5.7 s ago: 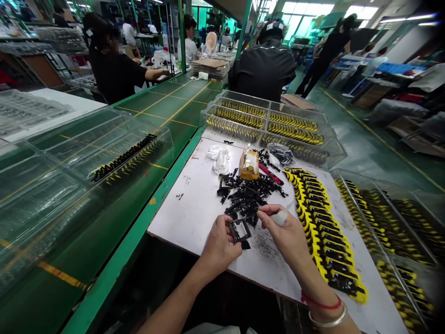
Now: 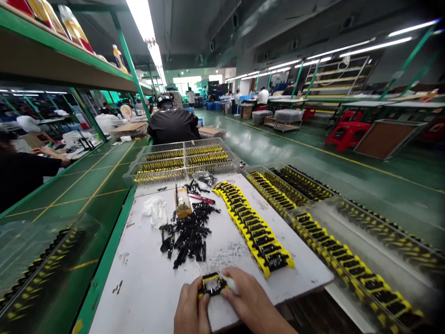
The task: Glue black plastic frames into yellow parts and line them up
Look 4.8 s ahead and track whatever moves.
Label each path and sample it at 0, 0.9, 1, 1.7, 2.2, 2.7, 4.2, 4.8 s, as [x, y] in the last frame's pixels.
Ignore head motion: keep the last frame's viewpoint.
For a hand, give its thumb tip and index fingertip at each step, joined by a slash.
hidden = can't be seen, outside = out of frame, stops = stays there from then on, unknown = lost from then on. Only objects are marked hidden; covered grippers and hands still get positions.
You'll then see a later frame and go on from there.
yellow and black plastic shell: [212, 285] [281, 273] [279, 270] stops
yellow and black plastic shell: [167, 239] [167, 239] [167, 239] [167, 239] [167, 244] [137, 263] [163, 289] [185, 296]
white glue bottle: [230, 283] [311, 275] [308, 272] [320, 280] [233, 297] [210, 274] [193, 263] [215, 297]
small black plastic frame: hidden hidden hidden hidden hidden hidden [176, 284] [194, 297]
left hand: [200, 295]/[202, 281] [272, 289]/[262, 264] [271, 286]/[260, 261] [247, 277]/[240, 258] [171, 246]/[170, 234] [134, 268]/[138, 272] [165, 301]/[169, 281] [187, 308]/[187, 306]
right hand: [228, 292]/[221, 278] [297, 274]/[290, 259] [296, 271]/[289, 256] [295, 269]/[295, 261] [219, 296]/[217, 294] [203, 275]/[198, 275] [176, 279]/[181, 282] [207, 303]/[203, 298]

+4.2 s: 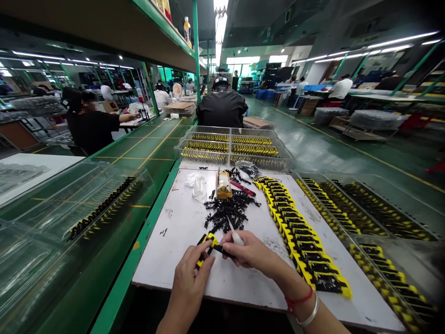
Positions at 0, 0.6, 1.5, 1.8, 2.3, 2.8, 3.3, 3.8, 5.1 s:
yellow and black plastic shell: [207, 248] [222, 261] [236, 273] [238, 278] [236, 276] [235, 285] [232, 283] [230, 280] [240, 284]
white glue bottle: [237, 238] [254, 276] [281, 315] [271, 312] [261, 296] [253, 288] [252, 290] [253, 287] [267, 299]
small black plastic frame: [220, 249] [233, 266] [248, 287] [241, 287] [238, 283] [238, 290] [234, 287] [236, 286] [246, 290]
left hand: [210, 257]/[212, 244] [225, 272]/[222, 270] [227, 267]/[226, 257] [228, 271]/[230, 260] [230, 271]/[231, 261] [229, 270]/[234, 270] [228, 270]/[233, 270] [235, 284]/[231, 267] [240, 292]/[237, 270]
right hand: [221, 245]/[222, 249] [245, 277]/[242, 271] [264, 290]/[257, 289] [259, 288]/[249, 287] [260, 285]/[248, 286] [252, 290]/[247, 289] [251, 289]/[245, 287] [248, 288]/[245, 286] [260, 295]/[255, 293]

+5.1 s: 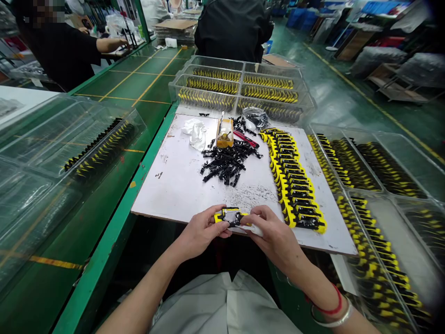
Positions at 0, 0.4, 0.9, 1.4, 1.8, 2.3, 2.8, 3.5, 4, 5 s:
yellow and black plastic shell: [230, 217] [229, 221] [230, 222] [229, 218] [230, 219] [230, 221] [229, 219] [228, 219] [232, 221] [222, 213]
white glue bottle: [253, 229] [254, 236] [256, 235] [258, 227] [258, 220] [257, 221] [256, 219] [257, 218] [248, 209] [245, 193]
left hand: [229, 222]/[229, 207] [228, 226]/[228, 210] [230, 229]/[230, 211] [232, 222]/[228, 209] [231, 221]/[227, 210] [230, 225]/[223, 206] [214, 212]/[217, 205] [217, 227]/[231, 213] [226, 232]/[230, 220] [221, 225]/[216, 205]
right hand: [247, 226]/[243, 224] [249, 234]/[244, 232] [250, 234]/[245, 233] [246, 226]/[244, 224] [241, 219]/[239, 219] [238, 223]/[239, 222] [237, 221]/[240, 220] [240, 215]/[241, 223] [234, 209]/[240, 216] [234, 194]/[234, 189]

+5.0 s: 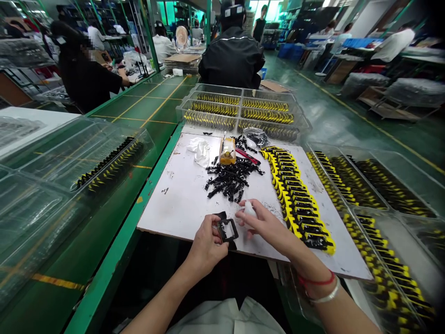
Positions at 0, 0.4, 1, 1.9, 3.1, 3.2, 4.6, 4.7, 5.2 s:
white glue bottle: [249, 211] [264, 223] [253, 224] [252, 225] [263, 245] [261, 245] [241, 149] [237, 148] [266, 199]
thin dark applicator stick: [223, 145] [223, 145] [223, 145] [223, 145] [223, 145] [223, 145] [223, 145] [223, 145] [236, 203]
right hand: [239, 211]/[238, 206] [253, 220]/[256, 215] [243, 222]/[243, 218] [244, 221]/[244, 218] [255, 240]/[253, 236] [254, 241]/[252, 236] [233, 150]/[233, 149] [232, 149]/[232, 149] [247, 192]/[249, 190]

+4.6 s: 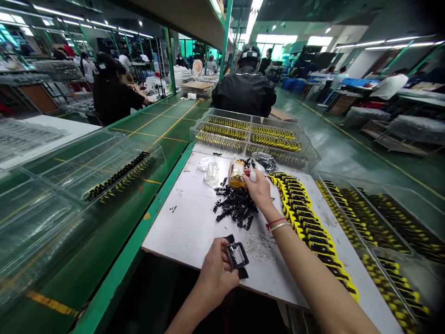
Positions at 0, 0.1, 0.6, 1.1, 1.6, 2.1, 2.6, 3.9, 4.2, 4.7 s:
white glue bottle: [252, 174] [249, 173] [281, 231] [269, 236] [283, 252] [288, 253] [297, 219] [249, 274] [246, 275] [271, 257]
thin dark applicator stick: [233, 168] [233, 168] [246, 231] [242, 236] [251, 252] [253, 251] [259, 213] [229, 170] stops
left hand: [236, 274]/[230, 246] [236, 274]/[231, 246] [235, 274]/[230, 246] [236, 275]/[230, 246] [236, 274]/[230, 247] [236, 273]/[230, 245] [236, 274]/[230, 246] [234, 281]/[232, 246] [236, 284]/[233, 247] [237, 280]/[231, 246]
right hand: [244, 175]/[244, 174] [243, 173]/[243, 173] [261, 221]/[262, 219] [253, 230]/[254, 227] [261, 244]/[263, 241] [265, 243]/[267, 241] [275, 206]/[278, 204] [245, 274]/[237, 271] [244, 274]/[237, 272] [255, 254]/[258, 257]

